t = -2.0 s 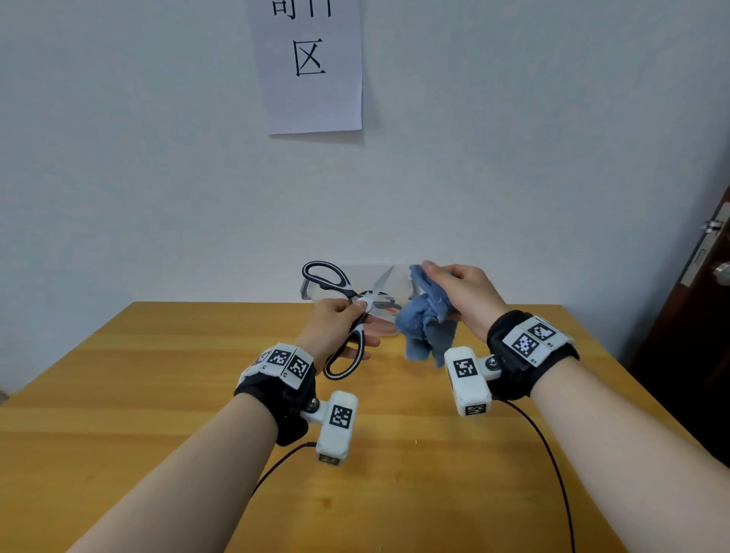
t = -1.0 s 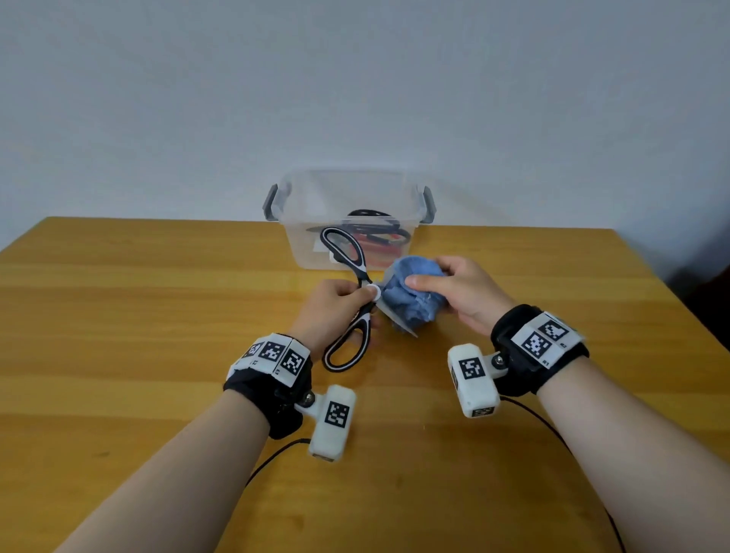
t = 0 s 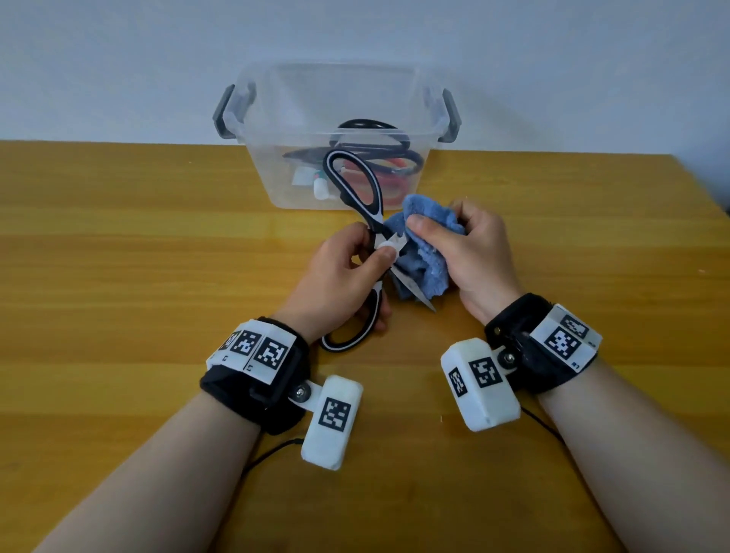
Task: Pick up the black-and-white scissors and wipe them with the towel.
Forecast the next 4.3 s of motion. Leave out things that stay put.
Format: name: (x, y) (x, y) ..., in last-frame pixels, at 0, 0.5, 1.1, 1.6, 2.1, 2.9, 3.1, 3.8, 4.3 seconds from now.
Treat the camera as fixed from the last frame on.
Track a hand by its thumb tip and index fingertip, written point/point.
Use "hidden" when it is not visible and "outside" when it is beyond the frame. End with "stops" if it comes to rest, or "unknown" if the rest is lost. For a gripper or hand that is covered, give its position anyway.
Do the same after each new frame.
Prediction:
black-and-white scissors: (381, 241) (376, 246) (379, 249) (379, 249) (372, 243) (371, 246) (375, 247) (372, 247) (366, 247)
blue towel: (425, 246) (417, 254) (423, 254) (425, 253) (433, 237) (407, 250) (414, 243) (414, 241) (408, 243)
right hand: (410, 222)/(438, 234) (397, 227)/(417, 240) (397, 233)/(419, 236) (404, 236)/(421, 233) (427, 209)/(449, 208) (392, 234)/(384, 234) (401, 225)/(395, 225) (402, 236)/(397, 229) (394, 238)/(385, 219)

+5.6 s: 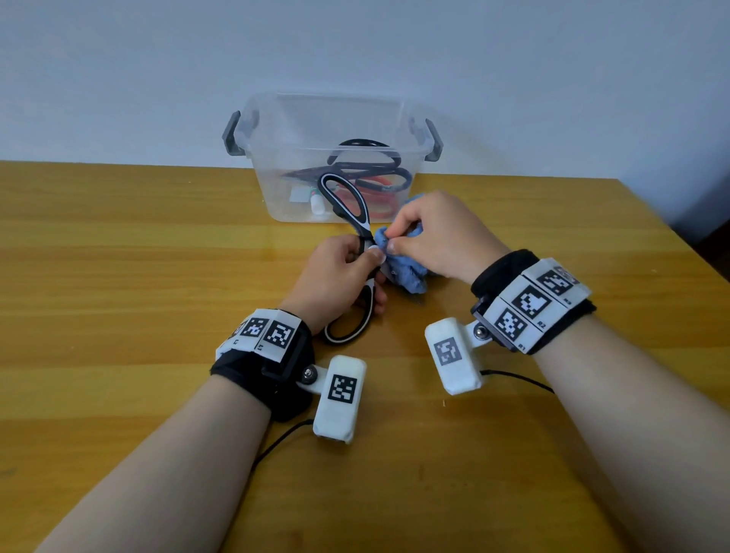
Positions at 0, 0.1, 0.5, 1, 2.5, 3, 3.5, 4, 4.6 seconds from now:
blue towel: (403, 260) (405, 256) (442, 243) (422, 253) (421, 268) (434, 277) (425, 257) (419, 251) (442, 264)
left hand: (378, 251)/(374, 270) (379, 250)/(373, 270) (378, 245)/(372, 262) (379, 240)/(369, 263) (367, 234)/(361, 255) (367, 234)/(363, 252) (360, 235)/(361, 246) (366, 233)/(364, 259) (365, 230)/(365, 244)
right hand: (387, 240)/(388, 238) (389, 237)/(391, 235) (428, 214)/(426, 212) (383, 256)/(396, 269) (389, 259)/(407, 274) (406, 289)/(421, 305) (403, 232)/(400, 253) (366, 255)/(377, 284) (424, 263)/(449, 283)

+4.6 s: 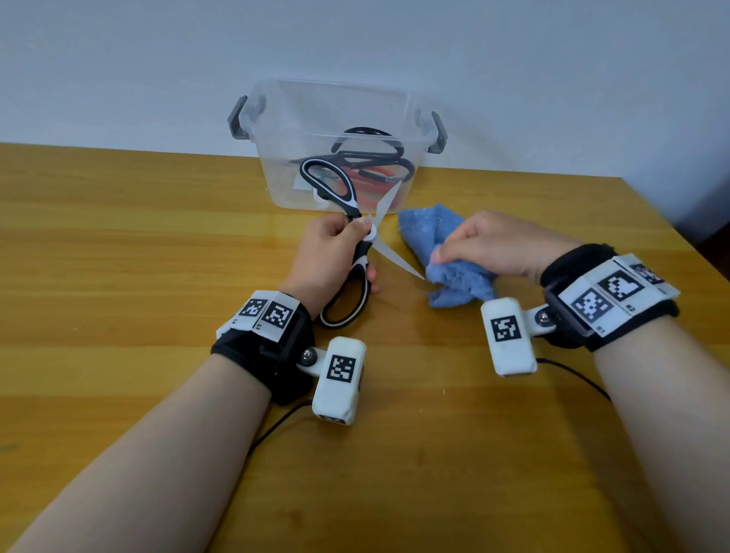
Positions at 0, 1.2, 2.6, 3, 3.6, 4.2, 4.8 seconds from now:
black-and-white scissors: (360, 231) (371, 241) (382, 234) (375, 231) (368, 225) (369, 228) (381, 235)
blue towel: (445, 255) (428, 262) (433, 223) (429, 215) (404, 213) (409, 221) (414, 220)
left hand: (370, 220)/(368, 234) (378, 228)/(365, 251) (389, 234)/(373, 256) (388, 227)/(364, 252) (373, 218)/(366, 243) (377, 215)/(381, 244) (385, 224)/(390, 257)
right hand: (427, 254)/(451, 275) (398, 276)/(415, 291) (403, 218)/(394, 224) (452, 182)/(422, 190) (418, 202)/(390, 206) (394, 224)/(379, 227) (400, 219)/(394, 221)

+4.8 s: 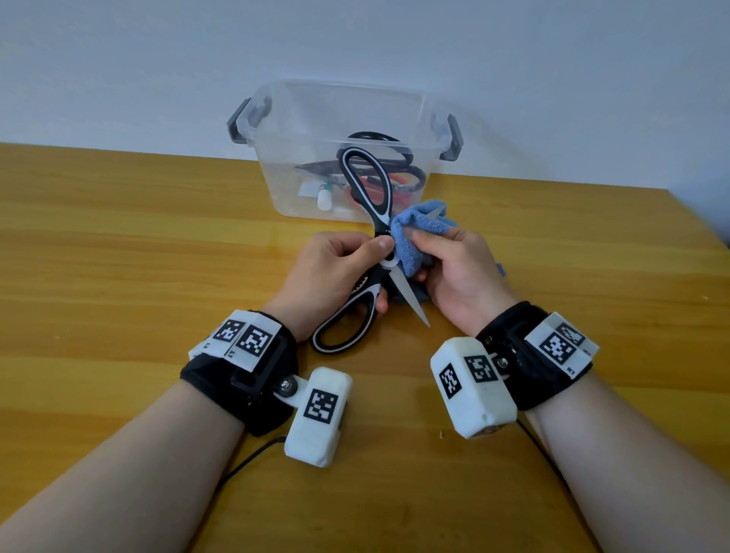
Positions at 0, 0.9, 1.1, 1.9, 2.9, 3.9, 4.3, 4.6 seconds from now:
black-and-white scissors: (382, 250) (362, 238) (363, 242) (346, 226) (384, 248) (379, 248) (386, 249) (362, 229)
blue towel: (420, 234) (428, 236) (426, 240) (428, 233) (419, 228) (416, 230) (437, 225) (417, 237)
left hand: (386, 237)/(392, 273) (370, 226)/(379, 252) (372, 232)/(377, 261) (351, 208)/(346, 252) (390, 246)/(388, 268) (386, 244)/(366, 273) (391, 252)/(362, 274) (371, 227)/(349, 261)
right hand: (405, 233)/(397, 234) (378, 250)/(372, 263) (379, 263)/(372, 276) (460, 198)/(424, 207) (411, 220)/(405, 233) (398, 235)/(395, 247) (447, 204)/(440, 216) (408, 226)/(392, 242)

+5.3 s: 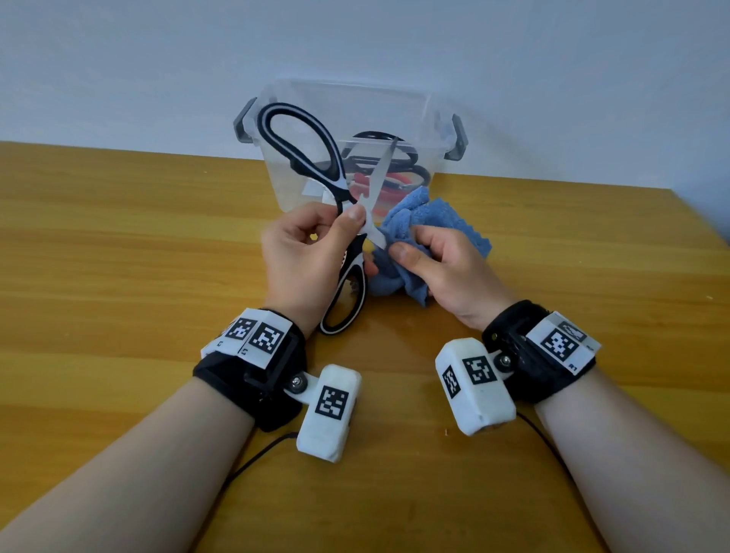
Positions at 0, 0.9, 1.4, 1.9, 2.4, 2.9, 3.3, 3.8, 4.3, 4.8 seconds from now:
black-and-white scissors: (352, 217) (363, 225) (338, 211) (378, 241) (386, 244) (372, 233) (369, 233) (349, 216) (373, 236) (388, 246)
blue towel: (422, 234) (422, 234) (415, 240) (422, 228) (421, 230) (444, 218) (412, 236) (404, 237) (440, 204) (414, 226)
left hand: (357, 211)/(344, 248) (367, 222)/(351, 253) (338, 201)/(326, 242) (390, 238)/(355, 262) (393, 244)/(375, 271) (384, 237)/(349, 265) (379, 230)/(352, 257) (349, 208)/(336, 242) (380, 233)/(354, 262) (395, 250)/(366, 274)
right hand: (390, 242)/(390, 260) (378, 252)/(366, 255) (412, 232)/(400, 245) (408, 234)/(394, 228) (412, 226)/(397, 230) (460, 193)/(430, 202) (380, 253)/(374, 261) (403, 240)/(394, 251) (449, 199)/(424, 195) (409, 232)/(397, 232)

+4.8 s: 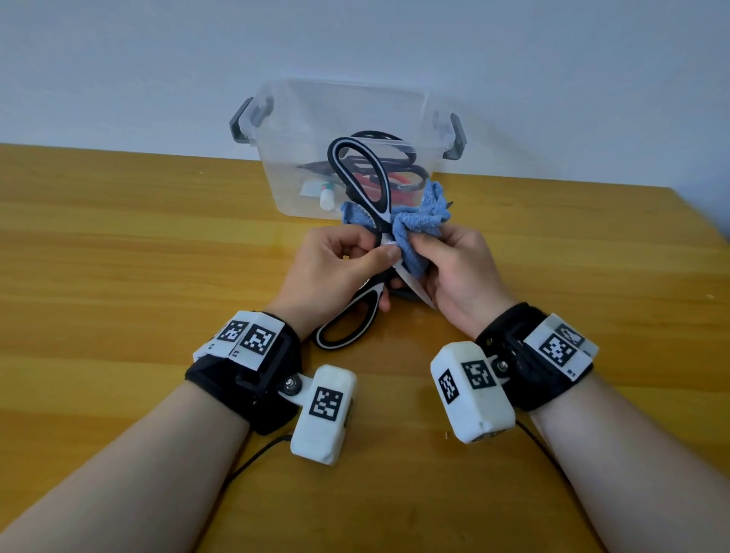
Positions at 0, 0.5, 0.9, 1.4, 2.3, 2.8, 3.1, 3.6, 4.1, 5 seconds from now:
black-and-white scissors: (387, 246) (392, 247) (376, 240) (344, 216) (390, 246) (372, 237) (364, 231) (316, 203) (300, 184) hidden
blue towel: (413, 226) (431, 219) (446, 213) (392, 247) (414, 228) (430, 218) (395, 247) (423, 235) (420, 246) (577, 393)
left hand: (393, 251)/(365, 275) (393, 254)/(368, 273) (387, 242)/(350, 265) (354, 212)/(336, 247) (394, 254)/(375, 271) (380, 236)/(343, 260) (371, 233)/(350, 256) (319, 203)/(313, 228) (302, 179)/(308, 206) unknown
right hand: (408, 232)/(395, 232) (428, 215)/(414, 217) (469, 191)/(432, 194) (390, 253)/(378, 257) (413, 228)/(396, 235) (443, 202)/(409, 203) (384, 257)/(373, 260) (438, 222)/(417, 215) (454, 233)/(437, 217) unknown

